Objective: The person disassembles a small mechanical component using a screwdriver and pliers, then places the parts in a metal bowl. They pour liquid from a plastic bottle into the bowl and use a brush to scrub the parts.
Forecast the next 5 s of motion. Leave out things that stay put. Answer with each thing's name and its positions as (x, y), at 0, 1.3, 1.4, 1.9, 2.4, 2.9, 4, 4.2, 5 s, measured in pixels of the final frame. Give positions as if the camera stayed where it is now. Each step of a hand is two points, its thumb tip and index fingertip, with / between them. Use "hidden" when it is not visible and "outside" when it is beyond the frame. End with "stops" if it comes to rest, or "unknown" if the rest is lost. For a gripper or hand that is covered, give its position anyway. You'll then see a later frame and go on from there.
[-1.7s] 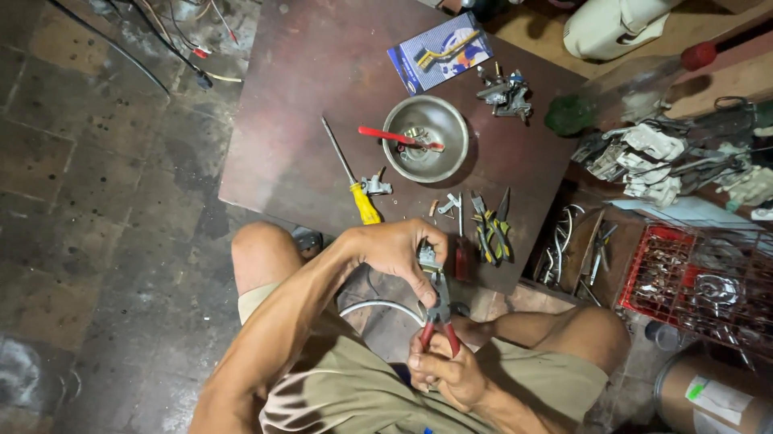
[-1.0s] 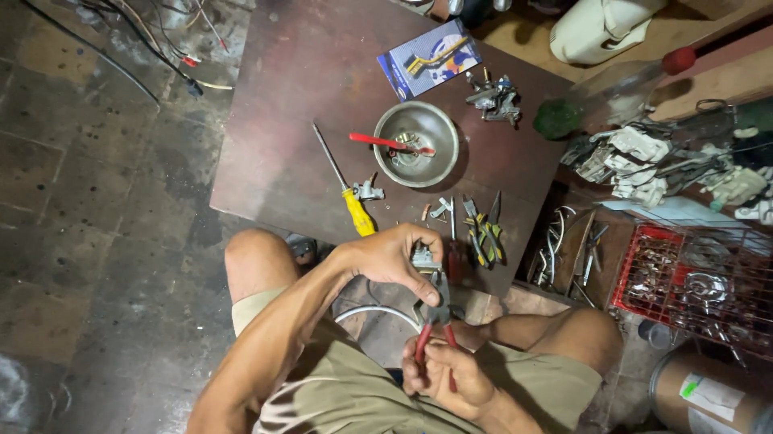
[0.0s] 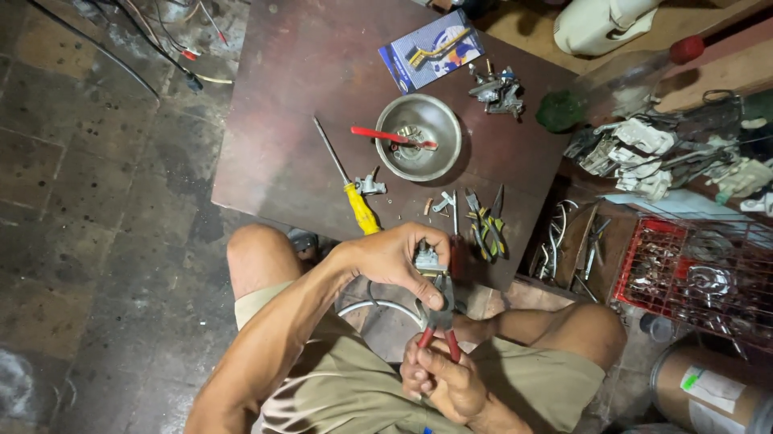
red-handled pliers: (440, 318) (493, 215) (462, 252) (437, 289) (442, 295) (439, 305) (442, 316) (436, 318) (434, 331)
small gray metal mechanism: (428, 258) (383, 204) (397, 212) (411, 244) (413, 244) (415, 253) (423, 265) (421, 255) (422, 263)
left hand: (437, 304)/(442, 271) (408, 214)/(405, 197) (415, 232)/(424, 207) (426, 278)/(426, 250) (432, 284)/(426, 251) (429, 292)/(428, 266) (455, 244)/(413, 264) (440, 278)/(433, 278) (435, 304)/(432, 285)
right hand: (418, 353)/(417, 364) (486, 241)/(479, 225) (465, 276)/(448, 255) (446, 321)/(423, 293) (448, 323)/(428, 311) (438, 330)/(425, 346) (430, 365)/(430, 360) (432, 348)/(402, 341) (431, 353)/(396, 338)

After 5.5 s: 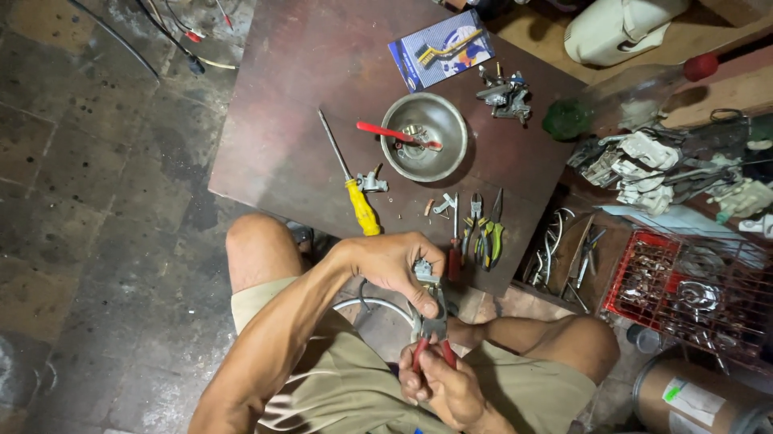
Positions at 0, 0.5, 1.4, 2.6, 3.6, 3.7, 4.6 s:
red-handled pliers: (434, 336) (442, 348) (528, 201) (511, 216) stops
small gray metal mechanism: (424, 272) (434, 286) (374, 215) (435, 141) (420, 149) stops
plastic bottle with red cap: (626, 96) (626, 96) (626, 96) (641, 86) (541, 193) (542, 189) (486, 164)
left hand: (433, 314)/(426, 291) (432, 333)/(423, 299) (367, 167)/(386, 202) (436, 154)/(432, 134) (361, 240)/(357, 236) (359, 224)/(353, 224) (335, 210)/(334, 209)
right hand: (422, 353)/(405, 365) (412, 397)/(421, 388) (512, 215)/(527, 213) (566, 103)/(632, 116) (513, 212)/(524, 146) (523, 198)/(518, 139) (469, 144)/(466, 112)

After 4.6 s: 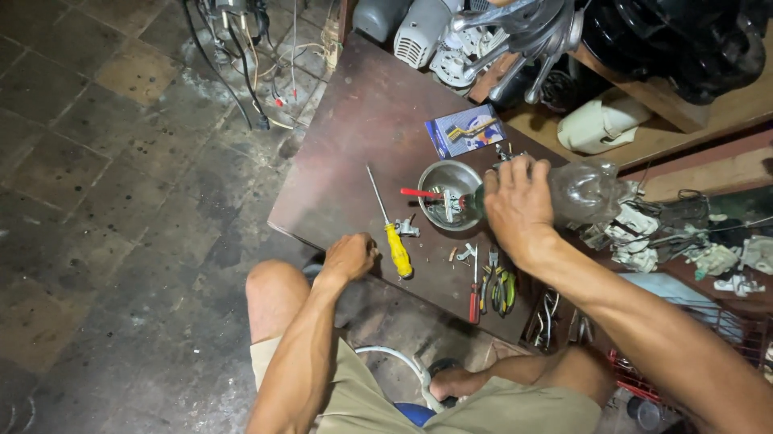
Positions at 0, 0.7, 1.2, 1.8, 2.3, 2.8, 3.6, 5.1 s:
plastic bottle with red cap: (550, 195) (543, 188) (549, 194) (561, 198) (567, 218) (567, 217) (566, 213) (540, 233)
right hand: (502, 199)/(497, 176) (481, 193)/(487, 172) (488, 196)/(491, 175) (506, 194)/(510, 172) (530, 214)/(523, 193) (525, 212)/(518, 194) (521, 211)/(514, 193) (517, 257)/(536, 209)

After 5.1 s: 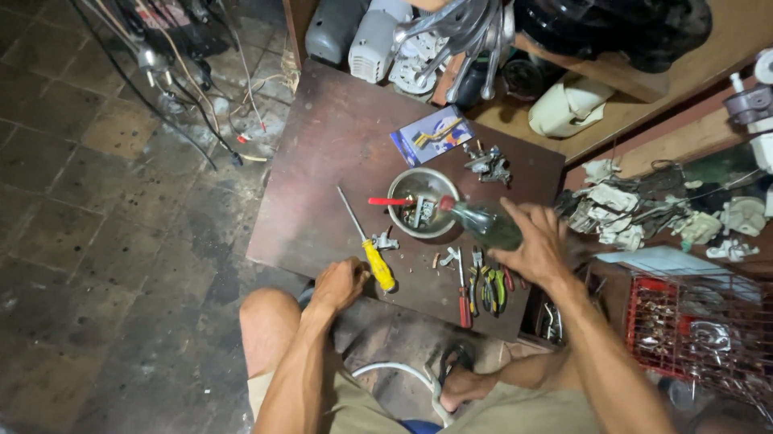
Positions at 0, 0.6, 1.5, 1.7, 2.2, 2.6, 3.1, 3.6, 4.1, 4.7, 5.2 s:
plastic bottle with red cap: (502, 230) (570, 196) stops
blue brush blister package: (431, 136) (431, 136) (430, 134) (429, 135) (430, 132) (367, 158) (351, 180) (343, 182) (320, 185) (346, 187) (347, 188)
gray wire brush: (437, 133) (437, 133) (435, 130) (434, 131) (436, 128) (373, 153) (362, 174) (359, 177) (407, 180) (392, 177) (400, 160)
yellow wire brush: (440, 135) (440, 135) (438, 133) (437, 133) (437, 131) (376, 159) (359, 174) (351, 180) (333, 177) (362, 183) (365, 187)
left hand: (367, 272)/(363, 273) (371, 268)/(368, 269) (367, 262)/(362, 265) (360, 249)/(352, 255) (362, 234)/(357, 243) (332, 177)/(346, 173) (332, 176)/(344, 188) (318, 176)/(334, 188) (295, 185)/(301, 190) (325, 175)/(326, 182) (329, 176)/(330, 187)
right hand: (496, 255)/(507, 204) (543, 209)/(593, 207) (454, 135)/(469, 124) (434, 136)/(466, 127) (456, 124)/(462, 121) (418, 159)/(414, 151) (391, 191)/(392, 178) (389, 189)/(388, 186) (431, 193)/(434, 190) (403, 190)/(406, 174) (396, 193)/(401, 180)

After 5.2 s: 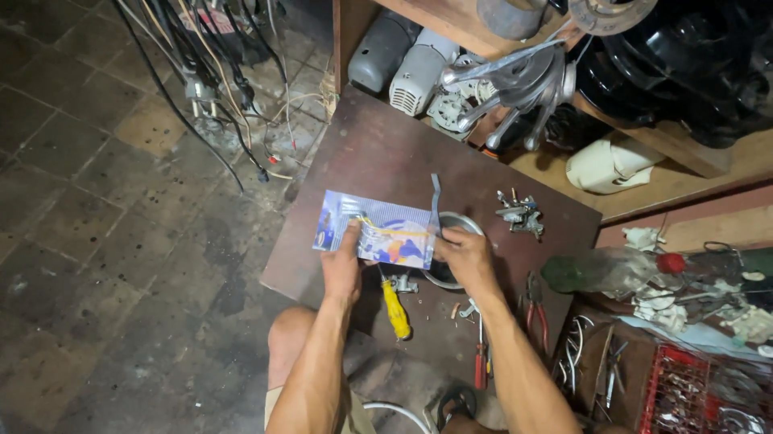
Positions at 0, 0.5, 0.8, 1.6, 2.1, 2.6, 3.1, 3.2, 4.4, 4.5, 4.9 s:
blue brush blister package: (376, 229) (279, 231) (203, 269) hidden hidden hidden hidden hidden hidden hidden hidden
gray wire brush: (435, 207) (521, 242) (531, 252) (456, 180) (481, 231) (491, 258) (506, 268) (497, 269) hidden hidden hidden
yellow wire brush: (395, 231) (473, 234) (474, 251) (438, 195) (435, 201) stops
red toothbrush: (418, 245) (418, 245) (418, 245) (418, 245) (418, 245) (426, 245) (427, 246) (428, 250) (466, 270) (463, 270) (487, 273)
left hand: (360, 215)/(357, 224) (254, 242)/(262, 242) (202, 255)/(173, 260) (339, 280)/(340, 279) (372, 277)/(370, 277) (410, 242)/(410, 239) (419, 252)/(420, 246) (423, 262)/(425, 256) (437, 249)/(438, 240) (432, 248)/(432, 236) (438, 255)/(441, 240)
right hand: (426, 240)/(432, 227) (504, 261)/(520, 256) (508, 278)/(512, 271) (465, 200)/(469, 193) (497, 263)/(493, 241) (500, 272)/(496, 263) (513, 282)/(512, 274) (496, 285)/(505, 278) (471, 281)/(464, 276) (470, 280)/(463, 276) (499, 301)/(496, 279)

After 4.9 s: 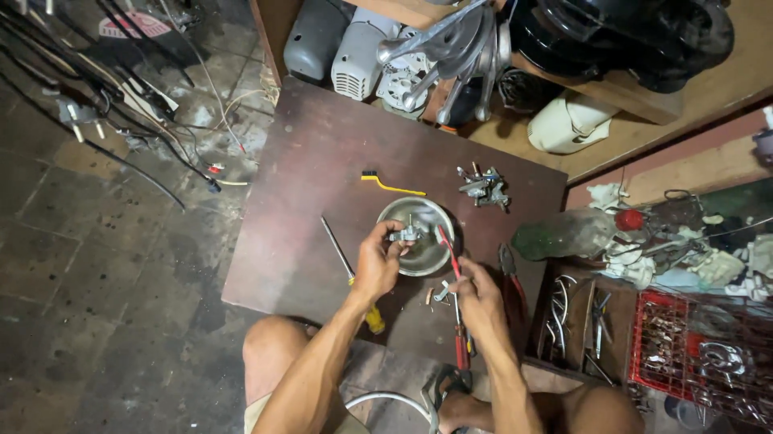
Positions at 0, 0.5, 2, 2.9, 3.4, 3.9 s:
small gray metal mechanism: (405, 234) (409, 228) (399, 248) (400, 244) (400, 236) (401, 230)
red toothbrush: (452, 254) (425, 261) (444, 249) (443, 248) (434, 258) (447, 243)
left hand: (402, 242)/(404, 227) (410, 243)/(399, 227) (410, 260)/(408, 234) (413, 260)/(402, 232) (417, 251)/(403, 224) (397, 236)/(394, 213)
right hand: (467, 281)/(462, 259) (436, 295)/(432, 271) (457, 264)/(453, 256) (459, 269)/(455, 255) (443, 267)/(440, 260) (462, 259)/(458, 251)

